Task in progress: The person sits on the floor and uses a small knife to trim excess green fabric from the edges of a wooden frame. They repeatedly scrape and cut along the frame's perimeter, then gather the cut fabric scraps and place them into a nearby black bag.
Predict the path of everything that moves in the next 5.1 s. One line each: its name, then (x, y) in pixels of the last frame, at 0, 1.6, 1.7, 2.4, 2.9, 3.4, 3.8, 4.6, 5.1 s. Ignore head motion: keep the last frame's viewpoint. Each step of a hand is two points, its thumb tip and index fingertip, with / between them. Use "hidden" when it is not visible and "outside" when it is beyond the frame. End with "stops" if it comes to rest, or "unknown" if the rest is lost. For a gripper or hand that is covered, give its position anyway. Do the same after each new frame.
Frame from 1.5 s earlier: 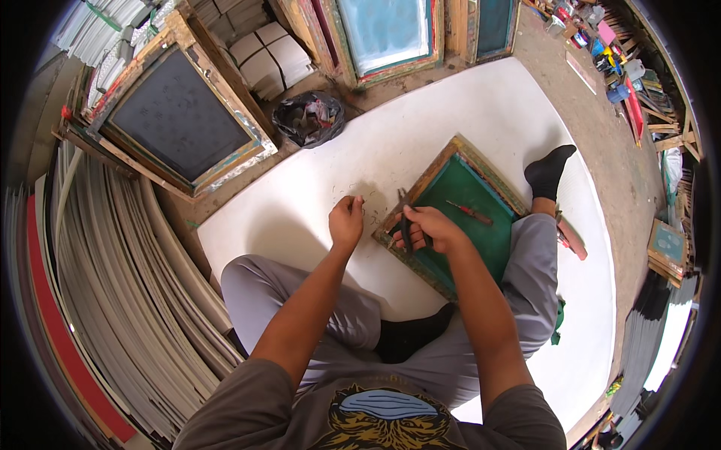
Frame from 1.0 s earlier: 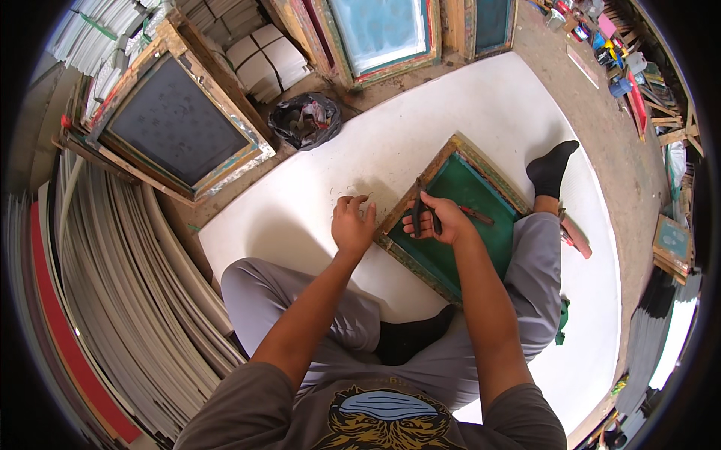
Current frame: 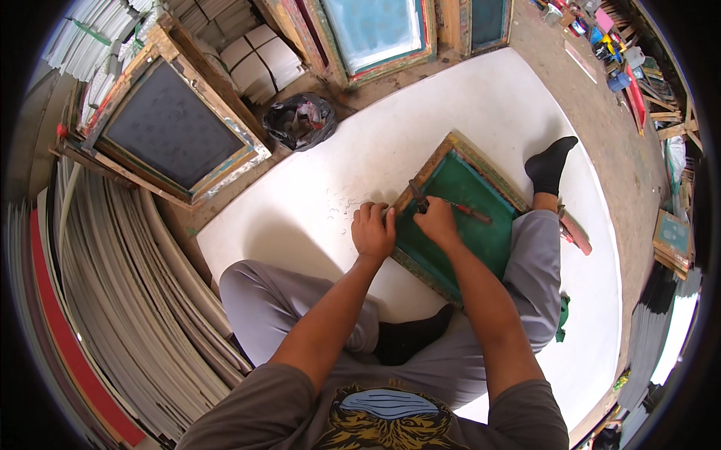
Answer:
dark-handled metal pliers: (421, 202) (425, 205) (426, 204) (409, 215) (384, 223) (421, 206) (423, 203) (426, 193) (382, 225)
left hand: (391, 210)/(385, 206) (388, 210)/(381, 205) (388, 210)/(381, 205) (383, 207)/(380, 205) (340, 203)/(345, 204) (379, 210)/(373, 209) (390, 209)/(384, 210) (392, 210)/(387, 210) (364, 201)/(376, 207)
right hand: (417, 216)/(422, 212) (414, 214)/(417, 214) (414, 214)/(417, 214) (406, 223)/(412, 219) (381, 217)/(381, 229) (421, 188)/(414, 203) (422, 188)/(415, 202) (423, 204)/(428, 203) (378, 233)/(387, 234)

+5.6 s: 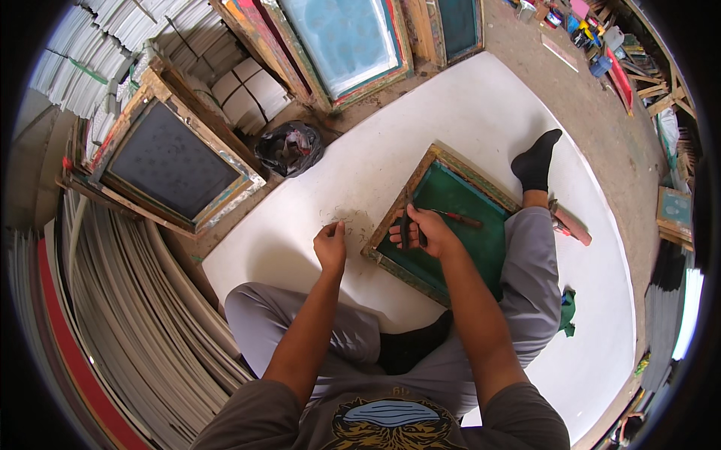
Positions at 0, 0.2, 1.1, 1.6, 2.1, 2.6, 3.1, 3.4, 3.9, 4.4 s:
dark-handled metal pliers: (407, 223) (408, 217) (414, 208) (382, 227) (442, 179) (450, 176) (457, 174) (455, 173) (439, 178) (437, 199)
left hand: (341, 222)/(340, 225) (344, 224)/(342, 227) (365, 224)/(363, 227) (357, 218)/(360, 222) (387, 233)/(381, 226) stops
right hand: (408, 204)/(396, 216) (411, 197)/(398, 210) (405, 214)/(406, 215) (377, 232)/(383, 235) (444, 195)/(445, 188) (448, 185)/(451, 180) (451, 186)/(454, 174) (450, 187)/(453, 174) (444, 183)/(449, 180) (434, 209)/(446, 210)

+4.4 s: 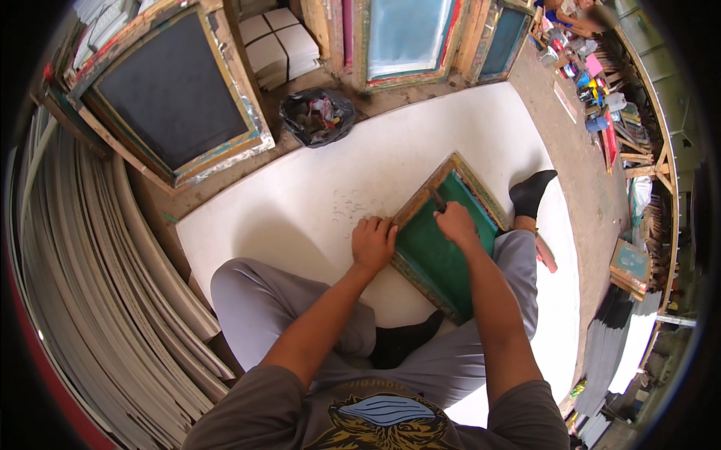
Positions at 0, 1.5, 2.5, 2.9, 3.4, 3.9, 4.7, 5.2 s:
dark-handled metal pliers: (440, 204) (415, 213) (428, 213) (434, 211) (441, 213) (443, 213) (430, 209) (394, 221)
left hand: (395, 227)/(391, 220) (384, 211)/(374, 215) (392, 212)/(382, 214) (391, 213)/(382, 215) (393, 213)/(384, 215) (395, 213)/(386, 216) (395, 213)/(386, 215) (381, 202)/(381, 206)
right hand: (436, 212)/(445, 215) (422, 198)/(410, 204) (427, 197)/(418, 207) (429, 200)/(426, 208) (436, 205)/(438, 214) (435, 201)/(437, 213) (422, 213)/(423, 212) (391, 231)/(392, 232)

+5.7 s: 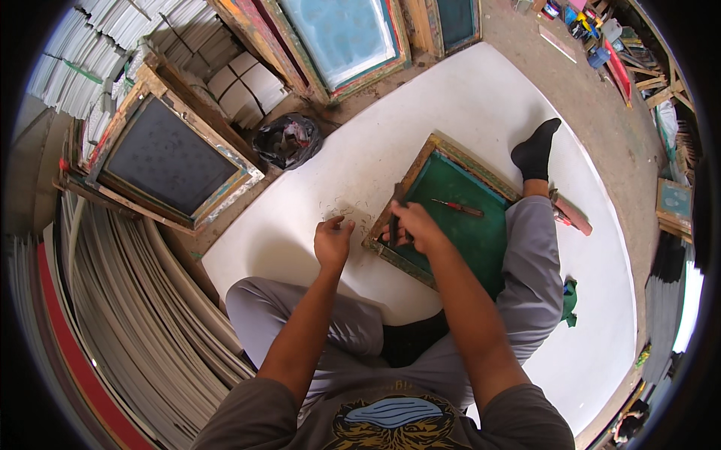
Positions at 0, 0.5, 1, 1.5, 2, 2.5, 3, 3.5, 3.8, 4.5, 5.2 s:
dark-handled metal pliers: (397, 213) (404, 197) (414, 193) (375, 229) (399, 210) (402, 199) (411, 196) (412, 195) (413, 191) (411, 197) (377, 225)
left hand: (350, 222)/(341, 219) (363, 219)/(357, 219) (380, 213)/(374, 210) (356, 204)/(367, 209) (359, 210)/(351, 202) (383, 218)/(379, 199) (385, 215)/(378, 200) (388, 214)/(380, 200) (389, 211)/(381, 198) (388, 208)/(381, 197) (345, 210)/(342, 215)
right hand: (389, 202)/(389, 214) (405, 178)/(400, 196) (404, 202)/(407, 201) (374, 239)/(383, 238) (400, 195)/(392, 211) (406, 181)/(394, 194) (400, 204)/(402, 203) (402, 203)/(405, 203) (403, 200)/(406, 201) (406, 205)/(411, 205) (373, 216)/(370, 227)

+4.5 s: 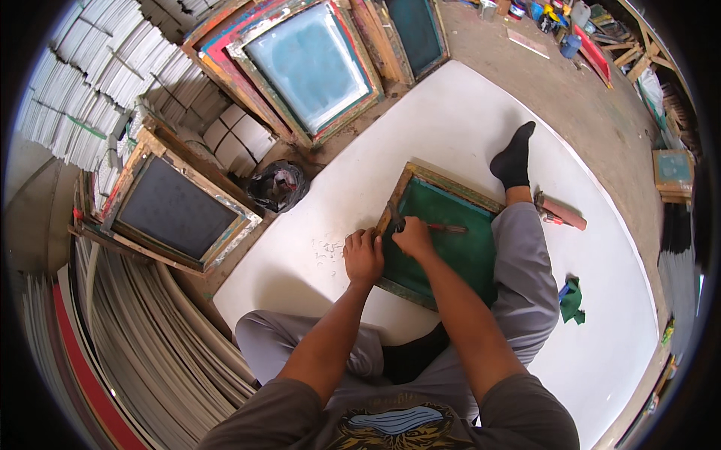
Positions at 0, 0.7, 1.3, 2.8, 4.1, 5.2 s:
dark-handled metal pliers: (399, 224) (367, 255) (389, 227) (393, 234) (404, 221) (403, 214)
left hand: (376, 238)/(369, 228) (338, 244)/(336, 249) (368, 250)/(365, 246) (359, 245)/(361, 243) (375, 243)/(369, 237) (373, 239)/(368, 235)
right hand: (395, 233)/(399, 232) (362, 247)/(361, 257) (393, 208)/(383, 221) (390, 244)/(394, 240) (398, 205)/(394, 218) (401, 217)/(404, 216)

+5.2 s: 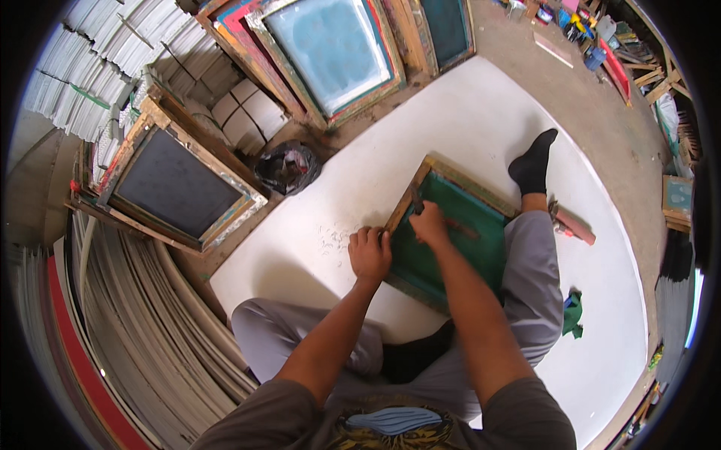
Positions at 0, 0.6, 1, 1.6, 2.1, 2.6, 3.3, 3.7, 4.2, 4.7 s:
dark-handled metal pliers: (418, 207) (368, 251) (406, 216) (416, 207) (423, 201) (377, 245) (454, 179) (455, 177) (443, 176) (457, 185)
left hand: (385, 230)/(380, 225) (342, 230)/(349, 232) (370, 233)/(365, 237) (381, 237)/(375, 239) (382, 238)/(377, 240) (357, 223)/(366, 230) (392, 272)/(388, 246) stops
right hand: (416, 210)/(418, 209) (363, 256)/(370, 262) (407, 197)/(400, 212) (413, 189)/(406, 203) (421, 212)/(423, 212) (374, 257)/(384, 257) (462, 185)/(463, 180) (463, 184)/(464, 180) (452, 181)/(454, 181) (463, 196)/(465, 190)

